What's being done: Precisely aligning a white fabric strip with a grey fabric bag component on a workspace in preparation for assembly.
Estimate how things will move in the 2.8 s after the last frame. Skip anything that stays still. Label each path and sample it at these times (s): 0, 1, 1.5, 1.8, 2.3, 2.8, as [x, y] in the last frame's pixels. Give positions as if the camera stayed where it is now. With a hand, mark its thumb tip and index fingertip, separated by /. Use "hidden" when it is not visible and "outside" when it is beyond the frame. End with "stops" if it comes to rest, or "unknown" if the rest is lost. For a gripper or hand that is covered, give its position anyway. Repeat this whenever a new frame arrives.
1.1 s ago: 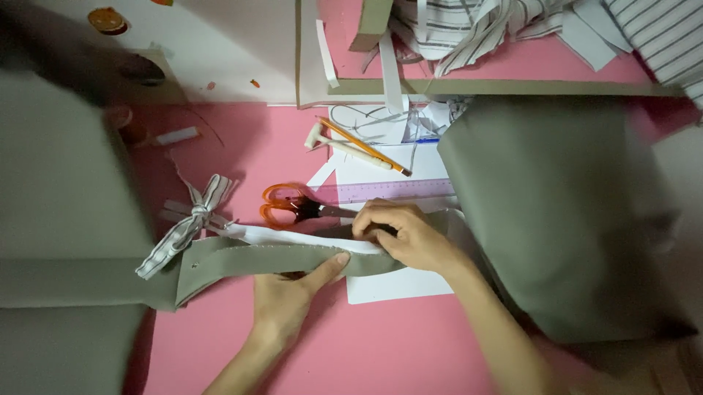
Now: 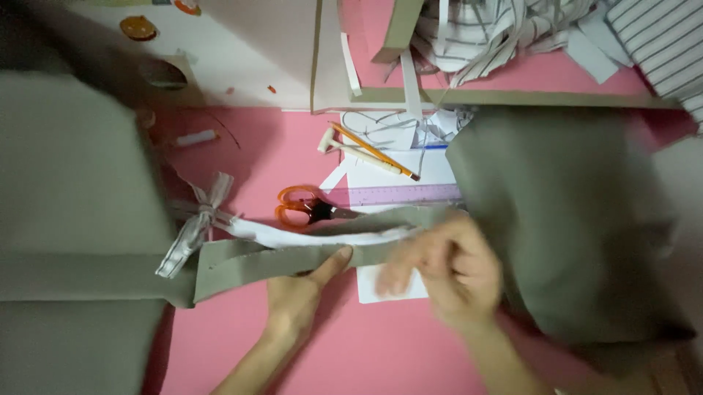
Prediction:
sewing needle with thread: hidden [386, 223] [355, 248] stops
left hand: [346, 251]/[331, 239] [329, 242]/[325, 237] [337, 242]/[340, 253] [336, 245]/[343, 250] [345, 249]/[346, 246] [344, 247]/[345, 248]
right hand: [426, 265]/[432, 264] [392, 224]/[388, 225] [356, 259]/[361, 270] stops

